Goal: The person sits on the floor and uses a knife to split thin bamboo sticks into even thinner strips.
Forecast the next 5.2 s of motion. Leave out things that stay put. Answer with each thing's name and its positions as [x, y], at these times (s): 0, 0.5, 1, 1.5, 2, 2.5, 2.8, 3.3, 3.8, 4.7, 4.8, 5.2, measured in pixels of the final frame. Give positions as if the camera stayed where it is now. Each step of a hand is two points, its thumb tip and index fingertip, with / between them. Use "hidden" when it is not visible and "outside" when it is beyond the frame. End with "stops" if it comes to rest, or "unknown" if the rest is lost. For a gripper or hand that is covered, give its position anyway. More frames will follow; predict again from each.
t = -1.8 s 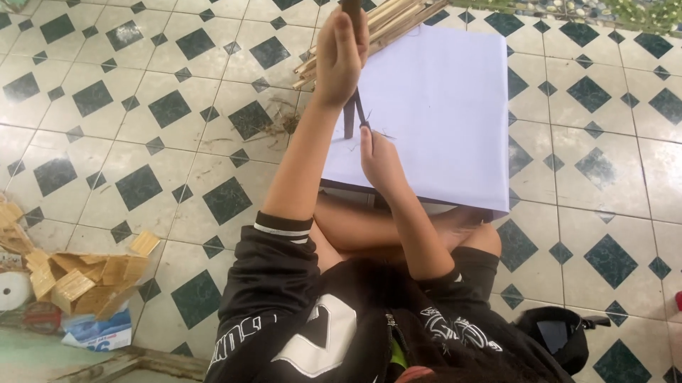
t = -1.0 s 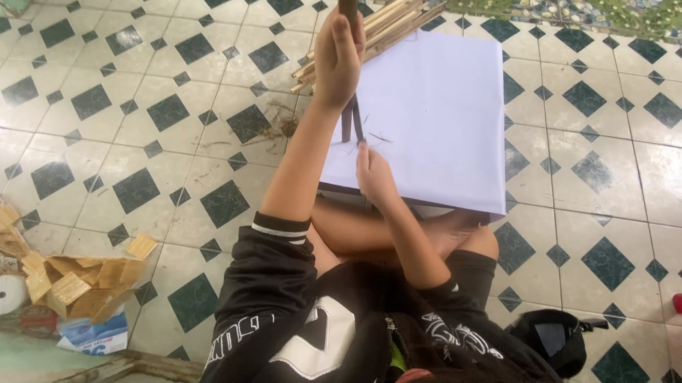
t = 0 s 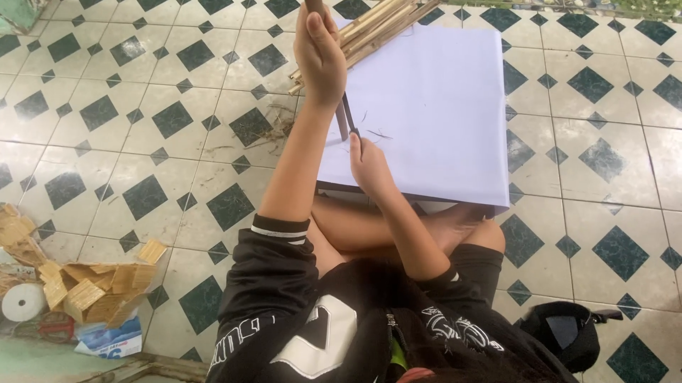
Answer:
dark bamboo stick: [340, 110] [339, 108] [338, 105] [341, 110] [337, 100] [343, 115] [341, 113] [332, 92] [333, 107] [310, 79] [305, 78] [297, 87]
black-handled knife: [352, 124] [351, 122] [349, 122] [352, 145] [351, 138] [356, 134] [354, 142] [356, 145] [352, 153] [425, 162] [438, 170] [446, 189]
left hand: [312, 20]/[340, 20] [310, 17]/[335, 24] [304, 23]/[329, 33] [319, 29]/[345, 36] [304, 27]/[328, 34] [329, 24]/[353, 34] [321, 26]/[347, 33] [293, 24]/[321, 32] [305, 27]/[332, 35] [271, 10]/[301, 24] [265, 3]/[295, 18] outside/[294, 4]
right hand: [354, 137]/[354, 158] [357, 135]/[354, 160] [353, 137]/[351, 161] [357, 156]/[355, 180] [356, 152]/[353, 177] [359, 145]/[358, 169] [359, 156]/[356, 180] [358, 157]/[356, 178] [356, 165]/[355, 187] [429, 176]/[423, 193] [442, 183]/[432, 200] [445, 207]/[433, 218]

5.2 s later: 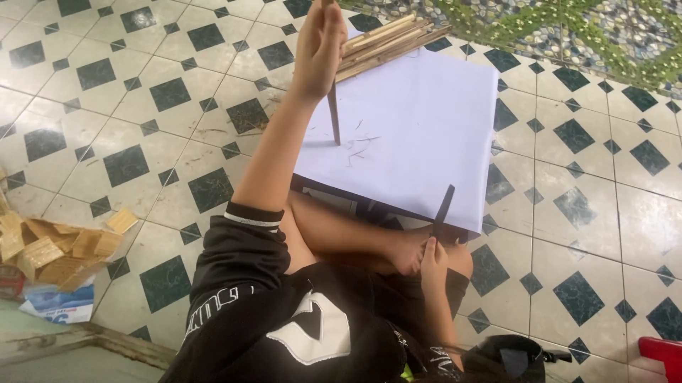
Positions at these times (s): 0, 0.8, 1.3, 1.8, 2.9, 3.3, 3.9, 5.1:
dark bamboo stick: [331, 96] [340, 81] [339, 82] [338, 89] [318, 97] [317, 97] [318, 100] [345, 85]
black-handled knife: [439, 221] [440, 239] [408, 186] [354, 111] [347, 138] [347, 141] [351, 126] [361, 131]
left hand: [333, 12]/[346, 23] outside/[353, 22] [337, 4]/[348, 29] [346, 10]/[356, 32] outside/[346, 27] outside/[339, 34] [328, 1]/[340, 37] [345, 16]/[357, 37]
right hand: [435, 238]/[422, 247] [429, 254]/[421, 256] [401, 204]/[396, 202] [351, 127]/[346, 139] [346, 148]/[352, 159] [348, 152]/[344, 169] [352, 138]/[347, 156] [359, 141]/[355, 159]

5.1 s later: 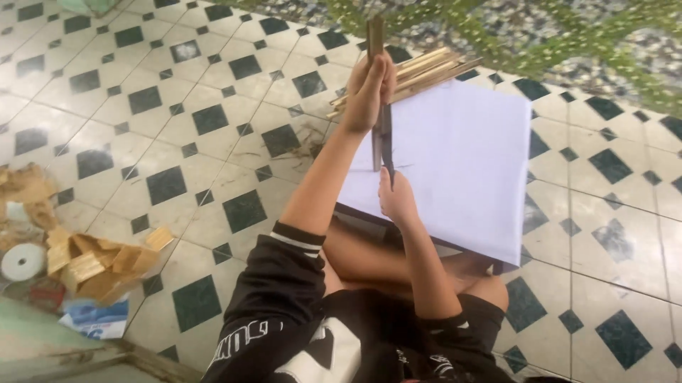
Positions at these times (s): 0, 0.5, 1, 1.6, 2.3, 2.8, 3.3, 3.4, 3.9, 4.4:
dark bamboo stick: [377, 119] [378, 133] [385, 124] [381, 146] [385, 122] [382, 141] [357, 139] [357, 138] [351, 135] [360, 155]
black-handled knife: [388, 159] [389, 153] [389, 166] [384, 174] [383, 180] [384, 184] [381, 169] [379, 166] [370, 175] [370, 183]
left hand: [380, 57]/[389, 75] [393, 62]/[399, 81] [399, 68]/[403, 90] [403, 71]/[408, 88] [395, 65]/[400, 83] [407, 73]/[416, 88] [389, 57]/[393, 88] [392, 57]/[393, 86] [395, 56]/[388, 81] [432, 68]/[422, 89]
right hand: [385, 168]/[381, 185] [384, 172]/[382, 186] [385, 181]/[383, 192] [381, 187]/[377, 202] [379, 192]/[380, 206] [384, 195]/[381, 212] [374, 179]/[369, 193] [370, 178]/[366, 190] [365, 193]/[362, 188] [365, 193]/[361, 192]

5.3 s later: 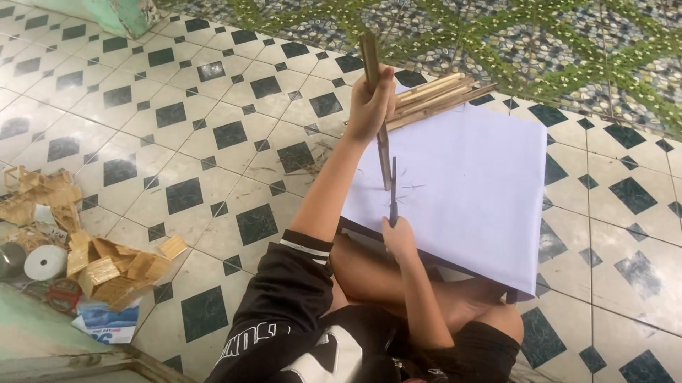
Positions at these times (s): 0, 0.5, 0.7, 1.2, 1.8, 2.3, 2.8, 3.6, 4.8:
dark bamboo stick: [382, 134] [387, 138] [392, 142] [393, 146] [400, 147] [400, 144] [398, 154] [390, 136] [379, 154]
black-handled knife: [393, 199] [398, 193] [396, 190] [395, 205] [405, 189] [402, 189] [392, 204] [408, 184] [392, 175]
left hand: [389, 72]/[396, 80] [393, 79]/[391, 96] [404, 83]/[405, 97] [408, 84]/[410, 97] [429, 102]/[415, 116] [431, 110]/[414, 117] [437, 99]/[429, 110] [405, 76]/[409, 72] [390, 73]/[403, 89]
right hand: [386, 216]/[386, 226] [392, 213]/[391, 223] [389, 210]/[388, 220] [390, 221]/[388, 232] [393, 209]/[391, 216] [390, 209]/[389, 217] [386, 218]/[385, 224] [407, 198]/[402, 199] [395, 186]/[381, 194]

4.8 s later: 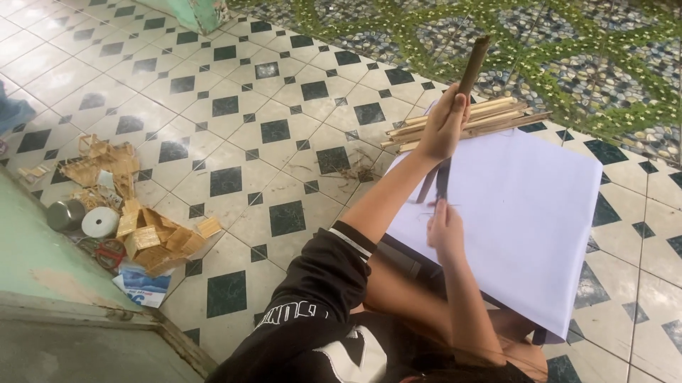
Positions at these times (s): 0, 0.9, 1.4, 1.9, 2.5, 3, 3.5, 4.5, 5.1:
dark bamboo stick: [435, 169] [434, 165] [442, 165] [438, 164] [440, 165] [440, 165] [449, 161] [449, 166] [453, 172]
black-handled knife: [441, 193] [438, 199] [439, 216] [438, 218] [446, 210] [443, 204] [438, 207] [442, 209] [434, 226]
left hand: [461, 92]/[470, 109] [451, 87]/[465, 107] [467, 91]/[478, 114] [464, 91]/[475, 113] [459, 98]/[472, 114] [460, 97]/[468, 124] [450, 101]/[464, 124] [463, 93]/[473, 116] [480, 106]/[484, 133]
right hand: [442, 203]/[426, 209] [440, 210]/[428, 218] [443, 224]/[432, 235] [440, 226]/[427, 239] [443, 223]/[431, 231] [439, 215]/[427, 227] [436, 222]/[423, 234] [439, 218]/[428, 233] [434, 241]/[424, 253]

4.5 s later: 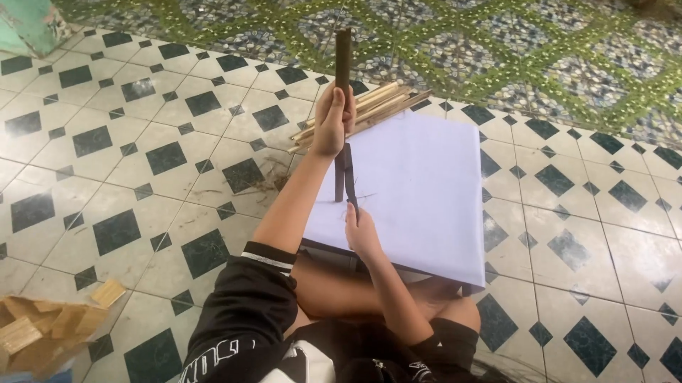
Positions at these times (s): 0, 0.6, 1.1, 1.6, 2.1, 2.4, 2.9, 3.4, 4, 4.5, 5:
black-handled knife: [352, 196] [351, 212] [354, 211] [355, 213] [368, 225] [380, 226] [381, 229] [354, 227] [363, 216] [360, 209] [359, 204]
left hand: [332, 85]/[349, 105] [351, 94]/[362, 118] [342, 93]/[357, 112] [346, 96]/[359, 106] [332, 101]/[347, 113] [320, 100]/[336, 105] [327, 102]/[342, 105] [350, 104]/[363, 110] [365, 111]/[373, 120] [359, 108]/[369, 114] [372, 108]/[381, 113]
right hand: [351, 204]/[345, 221] [354, 227]/[349, 240] [355, 219]/[354, 235] [360, 221]/[363, 242] [372, 234]/[378, 253] [382, 238]/[384, 251] [383, 240]/[383, 252] [356, 239]/[361, 246] [368, 227]/[375, 231] [363, 216]/[378, 227] [364, 210]/[377, 218]

